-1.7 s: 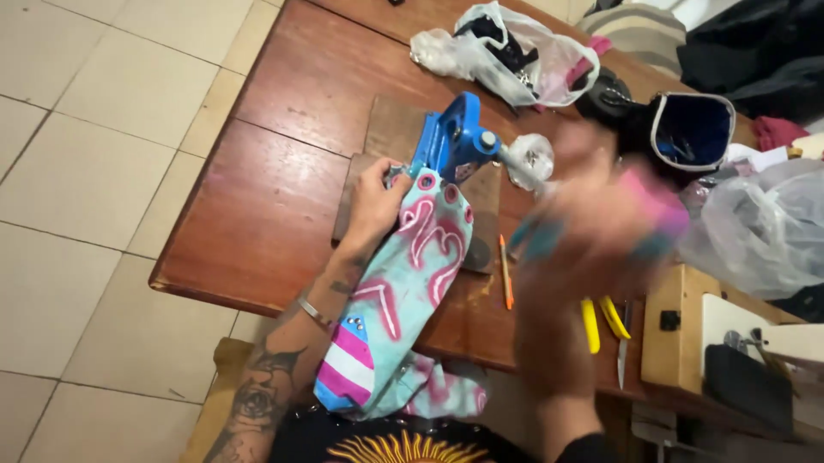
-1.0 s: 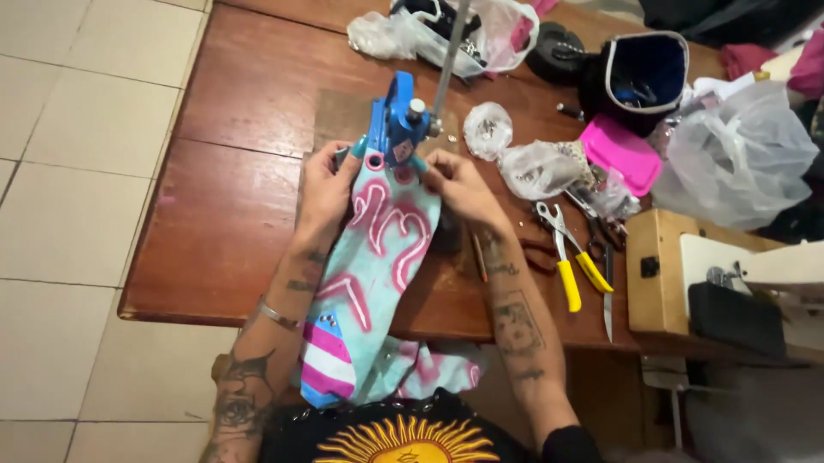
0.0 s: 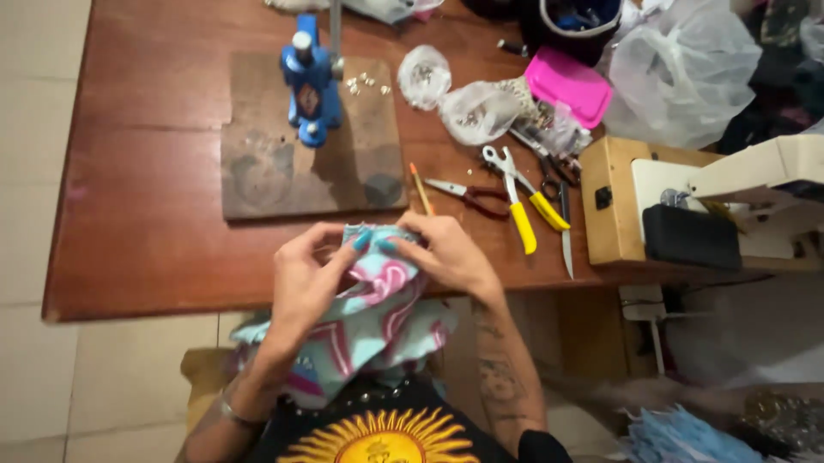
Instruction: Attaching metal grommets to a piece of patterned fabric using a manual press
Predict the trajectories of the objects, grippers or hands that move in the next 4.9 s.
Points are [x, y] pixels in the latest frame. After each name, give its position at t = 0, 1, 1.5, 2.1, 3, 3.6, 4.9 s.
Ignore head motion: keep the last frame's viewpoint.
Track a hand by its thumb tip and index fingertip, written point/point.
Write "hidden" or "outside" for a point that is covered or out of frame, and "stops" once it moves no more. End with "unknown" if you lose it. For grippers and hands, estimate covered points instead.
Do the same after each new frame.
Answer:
light blue fabric with pink pattern: [363, 311] [355, 284] [346, 295] [349, 306] [340, 312] stops
left hand: [367, 250]/[365, 237] [336, 213]/[334, 217] [353, 244]/[342, 229] [354, 249]/[338, 219] [355, 255]/[341, 223] [354, 259]/[339, 235] [357, 252]/[350, 239]
right hand: [392, 244]/[393, 236] [466, 108]/[465, 100] [391, 185]/[393, 178] [355, 224]/[356, 217] [355, 243]/[350, 243] [354, 242]/[351, 240] [347, 236]/[345, 232]

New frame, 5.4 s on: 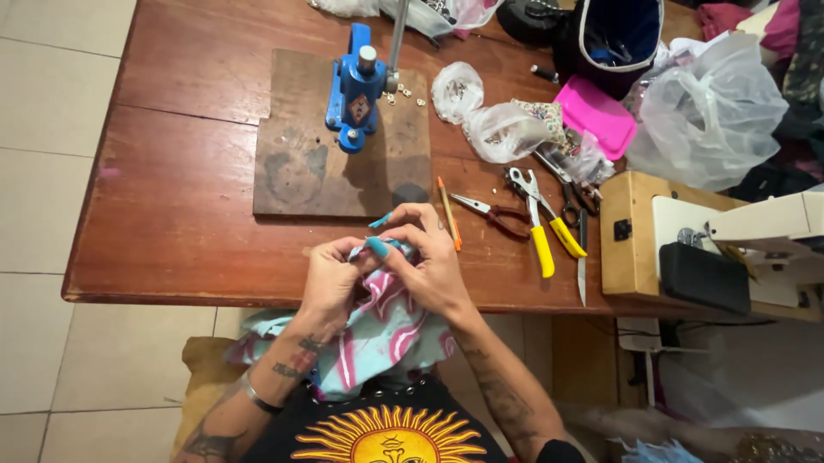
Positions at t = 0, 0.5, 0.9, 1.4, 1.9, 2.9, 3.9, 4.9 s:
light blue fabric with pink pattern: [373, 324] [378, 318] [381, 318] [381, 315] [379, 314] [351, 306] [347, 318] [344, 314]
left hand: [387, 257]/[376, 252] [396, 247]/[382, 248] [389, 253]/[388, 245] [390, 257]/[376, 264] [383, 268]/[371, 267] [342, 250]/[337, 255] stops
right hand: [377, 246]/[379, 238] [391, 235]/[387, 231] [395, 224]/[393, 231] [388, 222]/[391, 229] [388, 229]/[392, 223] [455, 82]/[461, 81] [457, 94]/[445, 69] [454, 78]/[457, 59]

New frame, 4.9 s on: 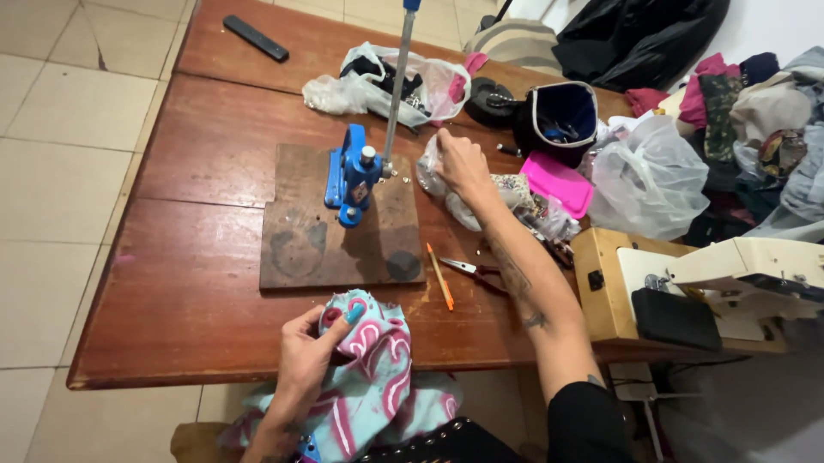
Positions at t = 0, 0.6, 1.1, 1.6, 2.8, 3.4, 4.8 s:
light blue fabric with pink pattern: [363, 379] [363, 380] [365, 379] [369, 379] [363, 376] [358, 385] [347, 419]
left hand: [354, 314]/[350, 321] [351, 317]/[349, 321] [355, 316]/[354, 323] [357, 317]/[353, 327] [360, 318]/[351, 328] [368, 334]/[368, 331] [395, 349]/[391, 357]
right hand: [441, 162]/[442, 147] [434, 176]/[439, 167] [436, 163]/[447, 158] [438, 162]/[433, 145] [385, 258]/[389, 246] [387, 321]/[383, 319] [403, 350]/[414, 344]

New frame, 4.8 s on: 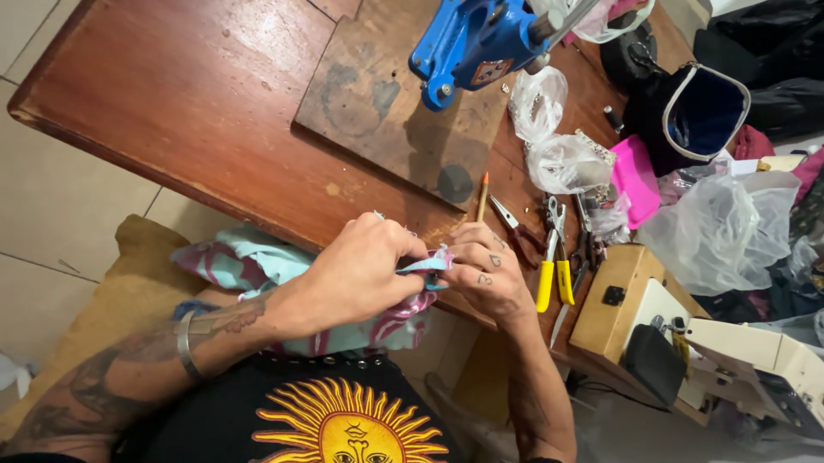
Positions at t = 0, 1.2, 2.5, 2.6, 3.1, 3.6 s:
light blue fabric with pink pattern: [337, 322] [362, 327] [388, 278] [385, 276] [394, 231] [384, 213]
left hand: [425, 277]/[416, 283] [419, 297]/[427, 296] [450, 210]/[449, 199] [448, 201]/[449, 191] [449, 130]/[441, 138] [434, 78]/[426, 104]
right hand: [434, 283]/[442, 279] [433, 291]/[436, 291] [485, 175]/[455, 153] [472, 166]/[445, 159] [471, 114]/[459, 125] [475, 84]/[459, 96]

